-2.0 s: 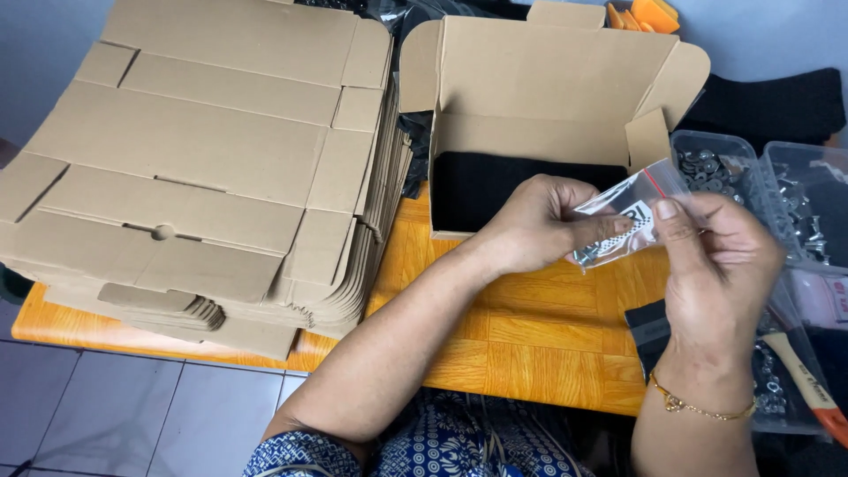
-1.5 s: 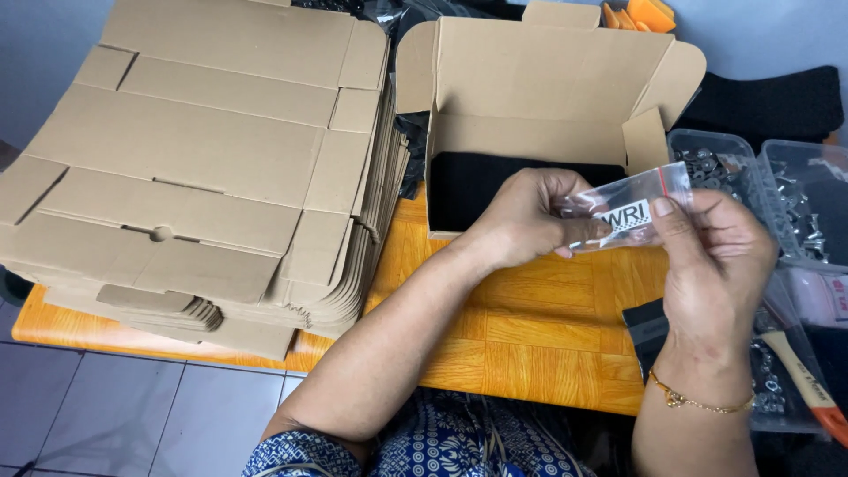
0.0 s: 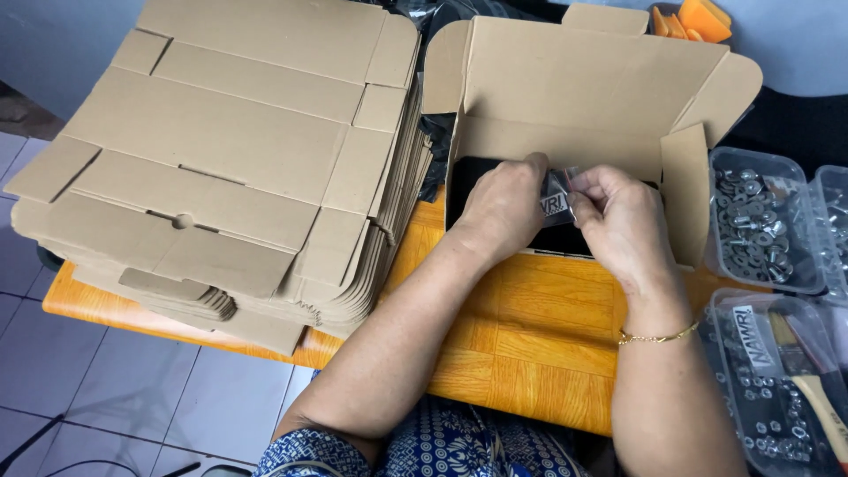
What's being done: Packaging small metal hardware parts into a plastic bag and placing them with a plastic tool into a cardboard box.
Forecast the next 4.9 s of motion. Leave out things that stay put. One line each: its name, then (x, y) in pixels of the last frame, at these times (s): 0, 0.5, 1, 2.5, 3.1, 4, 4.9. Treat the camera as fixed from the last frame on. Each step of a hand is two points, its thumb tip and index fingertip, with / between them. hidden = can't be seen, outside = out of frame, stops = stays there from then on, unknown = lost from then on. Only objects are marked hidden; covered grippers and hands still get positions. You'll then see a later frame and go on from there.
small clear zip bag of hardware with NAWRI label: (549, 200) (555, 206) (554, 199) (559, 208) (562, 215) (549, 224) (550, 221)
left hand: (525, 201)/(545, 181) (543, 227)/(534, 171) (540, 212)/(536, 172) (542, 210)/(537, 186) (557, 197)/(545, 177) (548, 143)/(532, 156) (528, 234)/(538, 187)
right hand: (576, 200)/(571, 188) (585, 207)/(596, 174) (577, 207)/(590, 185) (413, 451)/(402, 441) (459, 432)/(460, 419) (654, 213)/(653, 213) (639, 203)/(635, 203)

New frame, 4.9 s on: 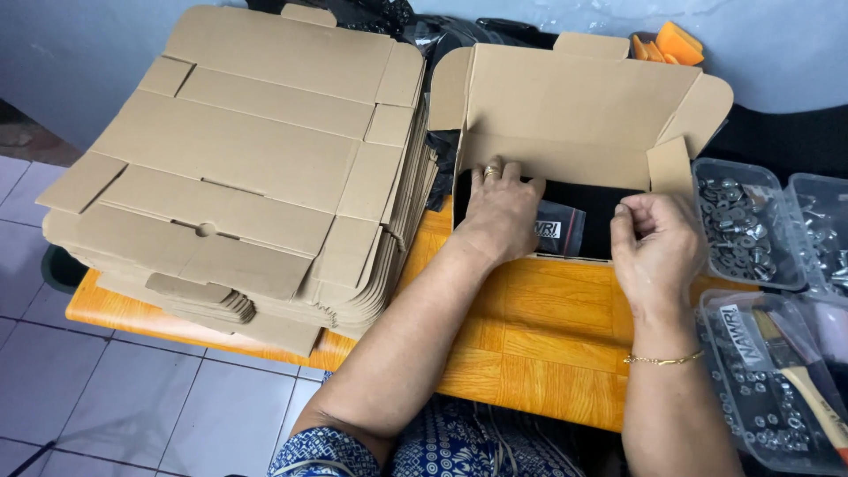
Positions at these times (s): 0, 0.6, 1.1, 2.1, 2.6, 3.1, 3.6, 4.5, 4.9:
small clear zip bag of hardware with NAWRI label: (547, 228) (546, 206) (548, 216) stops
orange plastic scraper: hidden hidden hidden hidden hidden hidden (691, 62) (693, 75) (615, 111)
small bunch of orange plastic scrapers: hidden hidden hidden hidden hidden hidden (696, 60) (706, 70) (621, 106)
left hand: (527, 240)/(535, 197) (538, 228)/(531, 193) (543, 234)/(538, 194) (538, 234)/(535, 196) (539, 234)/(535, 196) (539, 235)/(536, 195) (538, 233)/(537, 195) (567, 143)/(568, 145) (555, 147)/(558, 147)
right hand: (628, 208)/(624, 208) (613, 213)/(615, 212) (704, 101)/(719, 97) (653, 59)/(676, 52) (670, 72)/(673, 66) (684, 65)/(674, 72) (707, 36)/(707, 39) (838, 4)/outside (676, 44)/(667, 34)

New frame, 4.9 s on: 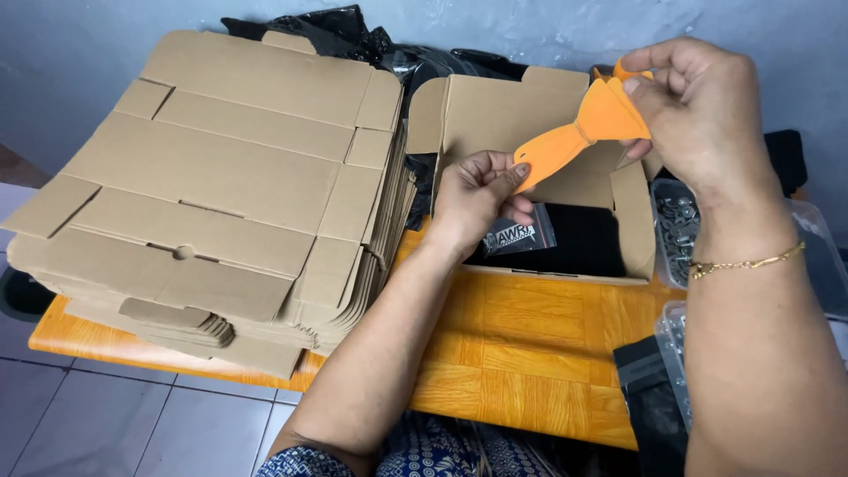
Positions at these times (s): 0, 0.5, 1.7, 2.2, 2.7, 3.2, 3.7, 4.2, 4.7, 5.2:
orange plastic scraper: (578, 136) (583, 152) (569, 171) (541, 179) (533, 188) (576, 209) (552, 160) (542, 201) (537, 205) (535, 204)
small bunch of orange plastic scrapers: (583, 133) (589, 151) (572, 171) (545, 180) (539, 189) (578, 209) (613, 226) (636, 136) (653, 66) (636, 81)
left hand: (526, 169)/(528, 169) (535, 178)/(524, 154) (553, 185)/(562, 187) (542, 175)/(544, 178) (536, 169)/(527, 177) (536, 173)/(543, 175) (498, 149)/(503, 150) (520, 164)/(520, 174) (532, 170)/(529, 181) (531, 170)/(528, 180)
right hand: (628, 79)/(620, 70) (627, 104)/(619, 97) (586, 142)/(595, 114) (552, 163)/(569, 142) (551, 161)/(552, 136) (585, 175)/(576, 150) (640, 194)/(622, 194) unknown

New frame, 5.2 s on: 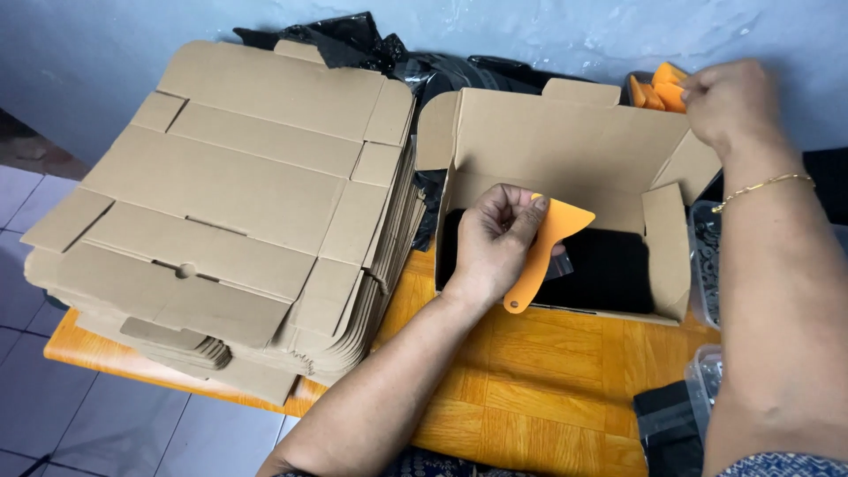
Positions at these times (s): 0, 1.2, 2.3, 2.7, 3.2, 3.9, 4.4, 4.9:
orange plastic scraper: (543, 246) (575, 237) (549, 281) (547, 283) (547, 283) (547, 283) (548, 286) (560, 271)
left hand: (543, 202)/(540, 212) (556, 243)/(558, 244) (518, 281)/(527, 251) (516, 272)/(527, 256) (515, 276)/(525, 262) (514, 270)/(512, 250) (519, 276)/(504, 242) (490, 262)/(505, 246)
right hand: (685, 95)/(681, 89) (612, 213)/(614, 200) (577, 275)/(571, 258) (544, 248)/(541, 224) (567, 236)/(570, 230) (570, 254)/(574, 242) (581, 275)/(577, 263) (594, 259)/(599, 263)

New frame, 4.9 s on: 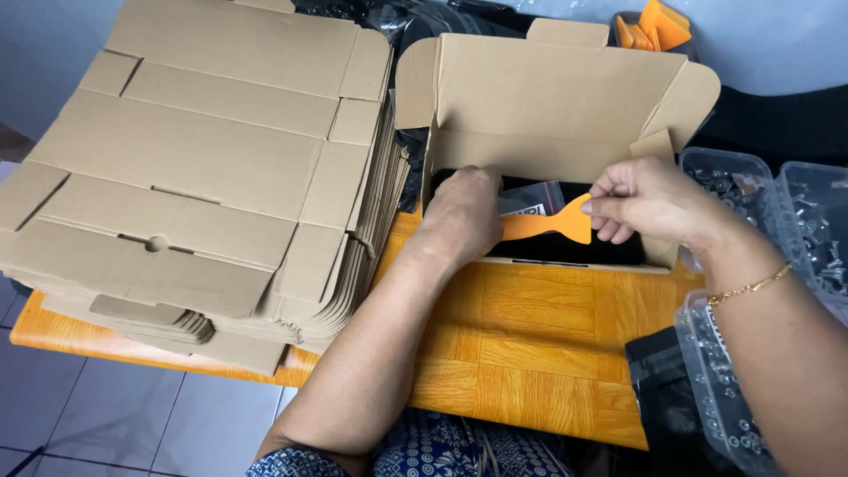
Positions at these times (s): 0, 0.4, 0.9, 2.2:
orange plastic scraper: (549, 223) (538, 239) stops
left hand: (477, 219)/(491, 201) (485, 228)/(491, 199) (501, 223)/(489, 194) (530, 153)/(510, 169)
right hand: (583, 210)/(588, 214) (569, 231)/(574, 233) (560, 236)/(563, 212) (575, 186)/(584, 191)

